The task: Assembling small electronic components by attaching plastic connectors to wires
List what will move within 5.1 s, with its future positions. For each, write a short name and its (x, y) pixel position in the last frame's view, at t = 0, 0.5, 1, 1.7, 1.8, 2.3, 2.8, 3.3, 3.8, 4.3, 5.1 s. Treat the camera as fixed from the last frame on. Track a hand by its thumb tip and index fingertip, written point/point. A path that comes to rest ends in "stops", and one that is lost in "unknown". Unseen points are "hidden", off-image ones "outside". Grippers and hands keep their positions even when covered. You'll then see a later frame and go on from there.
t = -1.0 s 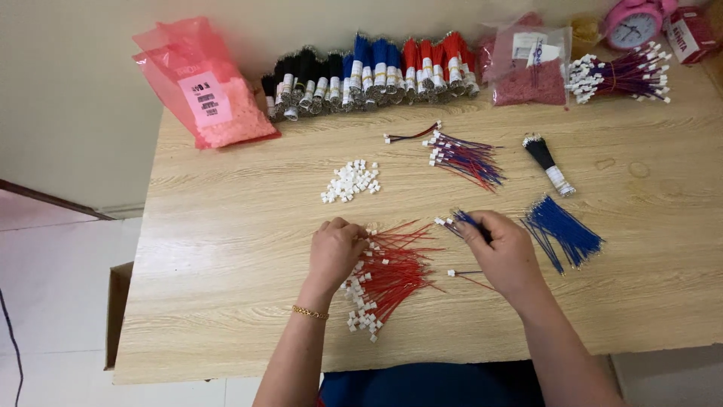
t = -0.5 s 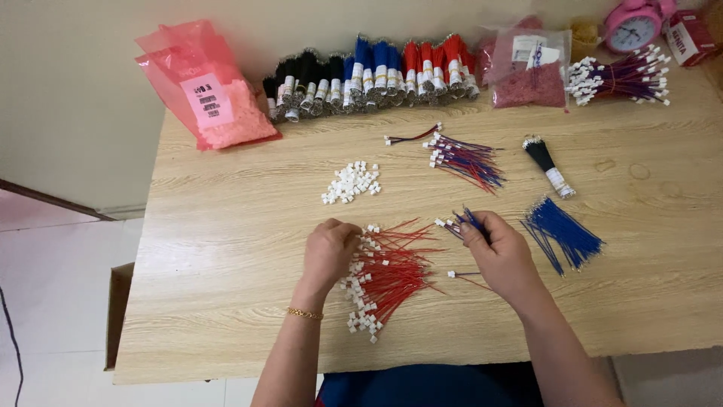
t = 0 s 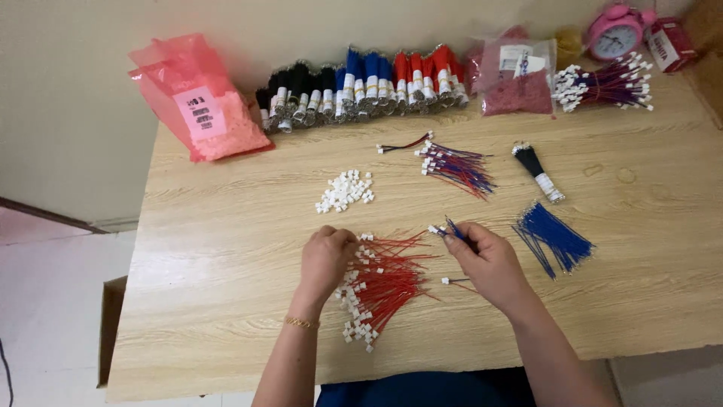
bunch of blue wires: (461, 235) (457, 243) (459, 237) (465, 242) (465, 242) (459, 242) (458, 230) (467, 219) (459, 234) (469, 236) (466, 238)
red wire with white connector: hidden (429, 247) (442, 245) (447, 243) (447, 243) (449, 246) (450, 240) (467, 258) stops
red wire with white connector: hidden hidden hidden hidden hidden hidden hidden (379, 239) (426, 234) (435, 241) (438, 244)
left hand: (356, 246)/(355, 243) (424, 243)/(425, 232) (433, 242)/(433, 235) (428, 242)/(430, 228) (427, 241)/(428, 227) (432, 246)/(432, 234) (371, 234)/(374, 222) (367, 241)/(365, 237) (421, 233)/(427, 226) (432, 234)/(438, 229) (429, 235)/(437, 229)
right hand: (449, 238)/(447, 237) (443, 243)/(439, 242) (444, 246)/(443, 244) (446, 243)/(451, 240) (444, 244)/(450, 240) (443, 246)/(448, 243) (455, 236)/(458, 242) (467, 223)/(463, 224) (445, 238)/(447, 241) (446, 243)/(447, 239) (448, 243)/(453, 245)

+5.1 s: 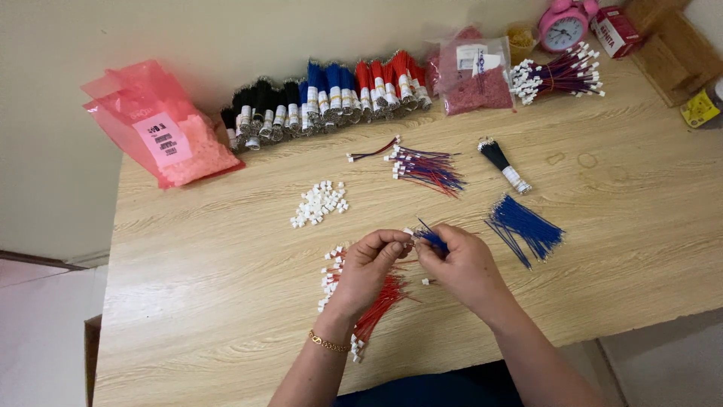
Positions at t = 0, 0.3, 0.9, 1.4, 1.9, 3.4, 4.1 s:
bunch of blue wires: (435, 241) (432, 241) (429, 239) (433, 242) (493, 210) (427, 234) (456, 224)
red wire with white connector: (410, 249) (410, 250) (412, 248) (415, 250) (448, 280) stops
red wire with white connector: hidden hidden hidden hidden hidden (408, 233) (425, 233)
left hand: (400, 242)/(408, 234) (402, 245)/(408, 237) (403, 242)/(409, 235) (407, 245)/(413, 239) (423, 252)/(426, 247) (408, 234)/(409, 235) (416, 225)/(422, 219)
right hand: (418, 248)/(424, 248) (418, 247)/(425, 249) (421, 248)/(429, 244) (420, 251)/(425, 249) (476, 210)/(470, 215) (421, 238)/(421, 244) (438, 228)/(435, 231)

